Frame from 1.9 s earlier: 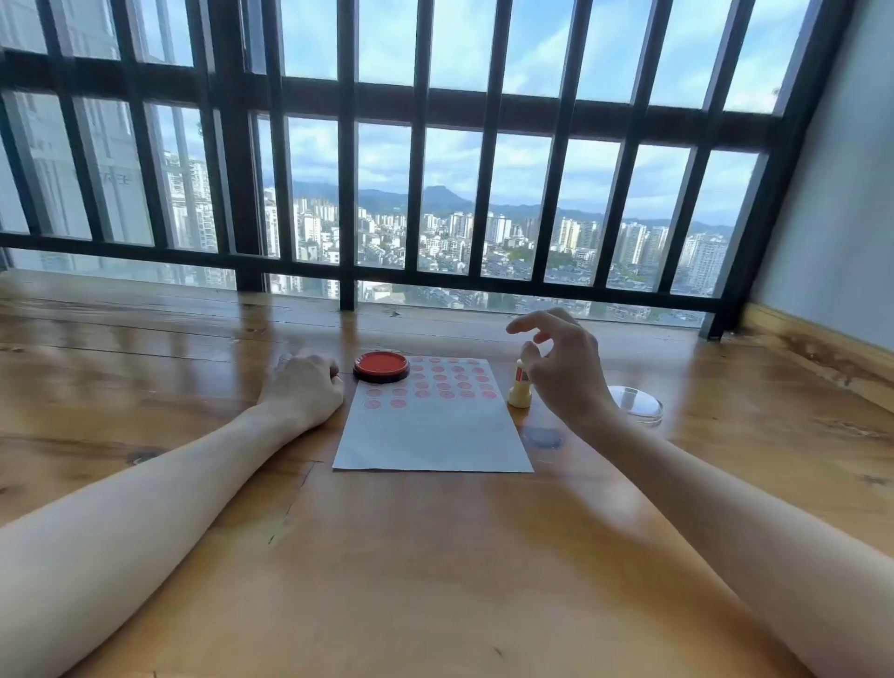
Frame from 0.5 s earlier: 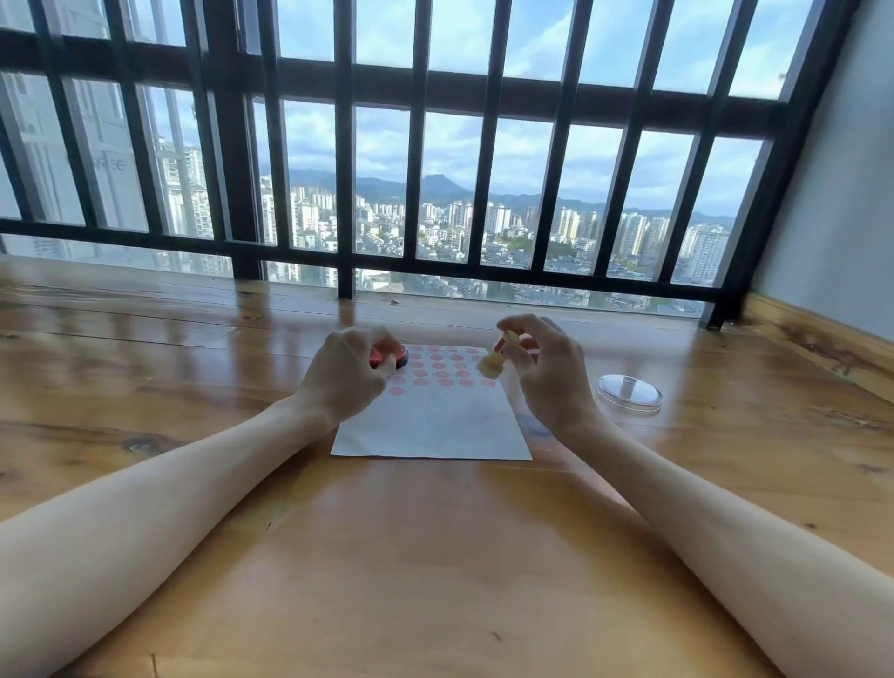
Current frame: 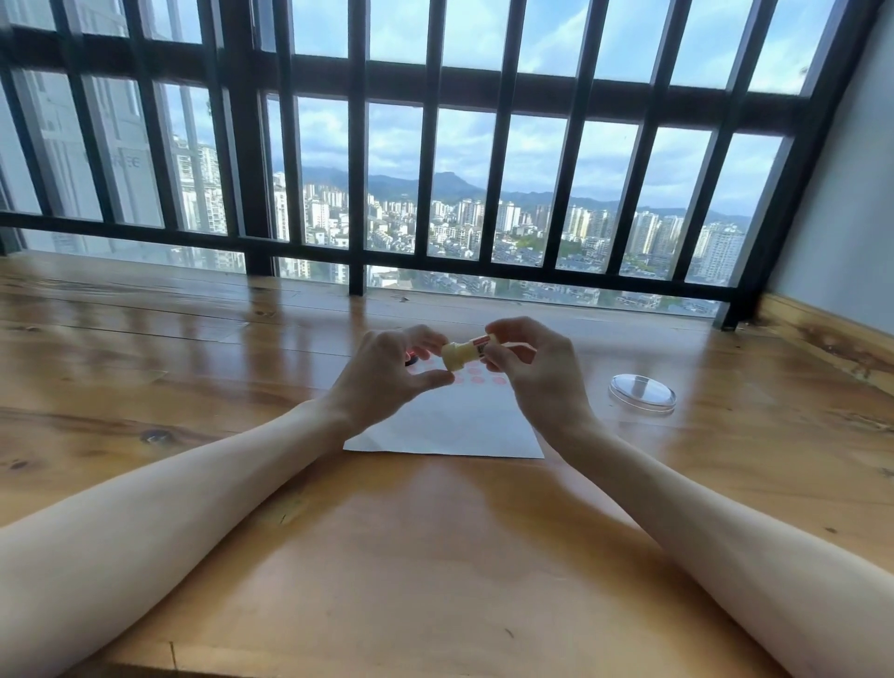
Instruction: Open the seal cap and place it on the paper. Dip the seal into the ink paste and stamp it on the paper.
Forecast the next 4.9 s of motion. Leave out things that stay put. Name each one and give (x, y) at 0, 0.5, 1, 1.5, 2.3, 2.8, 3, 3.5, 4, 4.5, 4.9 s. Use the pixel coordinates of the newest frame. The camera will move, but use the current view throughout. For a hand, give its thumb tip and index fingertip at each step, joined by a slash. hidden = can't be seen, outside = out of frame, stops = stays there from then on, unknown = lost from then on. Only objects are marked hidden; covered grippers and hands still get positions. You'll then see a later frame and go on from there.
small yellow seal stamp: (476, 350) (474, 351) (490, 350) (504, 351) (469, 335) (429, 326) (409, 325) (393, 331) stops
round yellow seal cap: (453, 356) (450, 358) (447, 375) (465, 414) (460, 420) stops
left hand: (453, 378)/(448, 343) (452, 374)/(447, 344) (450, 391)/(448, 370) (466, 425)/(467, 403) (392, 338)/(390, 345) (354, 356)/(350, 346) (351, 355)/(349, 349) (358, 358)/(349, 351) stops
right hand: (488, 344)/(487, 331) (489, 347)/(488, 334) (513, 345)/(510, 334) (528, 345)/(525, 335) (485, 324)/(489, 318) (439, 312)/(444, 306) (415, 311)/(418, 303) (393, 316)/(391, 309) (392, 318)/(392, 312) (390, 325)/(393, 319) (393, 317)/(395, 310)

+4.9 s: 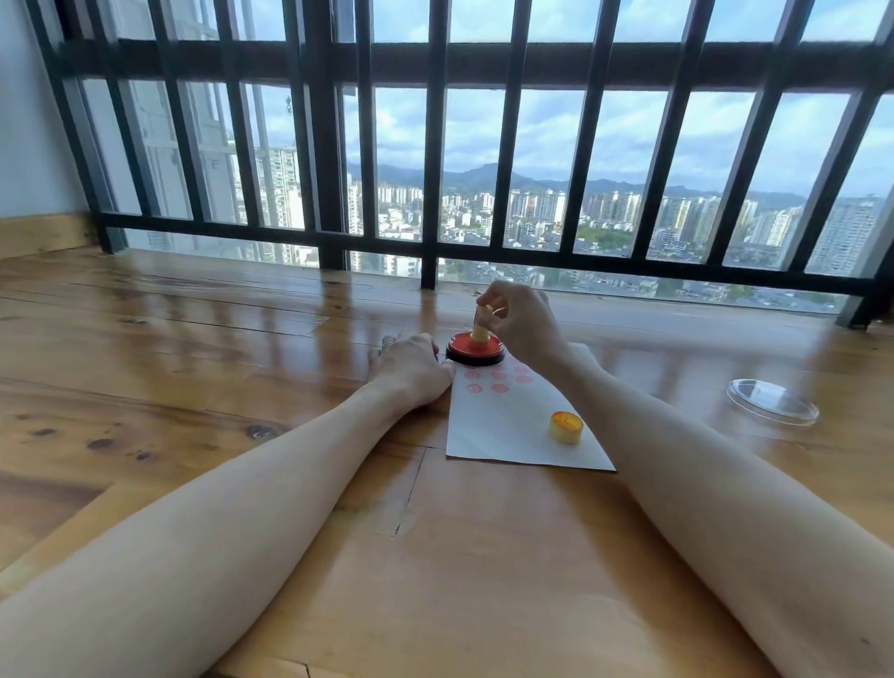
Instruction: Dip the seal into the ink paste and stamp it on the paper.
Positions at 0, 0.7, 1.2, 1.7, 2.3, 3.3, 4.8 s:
small yellow seal stamp: (481, 330) (514, 337) (538, 355) (534, 367) (530, 373) stops
right hand: (480, 312)/(481, 305) (517, 323)/(518, 313) (543, 337)/(542, 324) (539, 354)/(535, 339) (531, 359)/(528, 347) (528, 358)/(528, 350) (533, 360)/(532, 354)

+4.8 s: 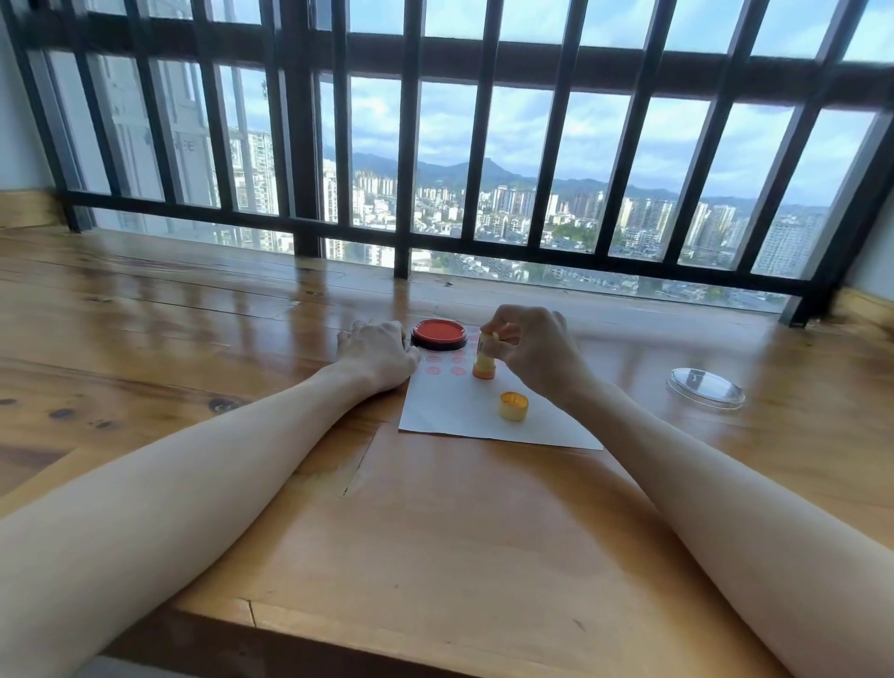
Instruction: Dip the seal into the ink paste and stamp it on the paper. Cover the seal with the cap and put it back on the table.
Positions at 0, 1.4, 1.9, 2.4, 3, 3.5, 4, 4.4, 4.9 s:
small yellow seal stamp: (485, 358) (543, 337) (543, 339) (539, 335) (517, 342) (515, 343) (512, 343) (509, 345) (538, 345)
round yellow seal cap: (513, 407) (513, 407) (512, 405) (490, 366) (484, 349) (492, 347) (492, 347) (490, 351) (522, 351)
left hand: (413, 345)/(402, 340) (503, 359)/(489, 361) (531, 417)/(508, 389) (502, 380)/(494, 355) (489, 367)/(488, 339) (491, 367)/(492, 340) (495, 366)/(495, 341) (492, 368)/(496, 345) (462, 326)/(450, 330)
right hand: (489, 344)/(488, 339) (555, 327)/(567, 321) (557, 335)/(568, 332) (556, 333)/(562, 330) (531, 340)/(538, 336) (529, 343)/(539, 334) (526, 343)/(537, 335) (523, 343)/(532, 335) (548, 335)/(559, 328)

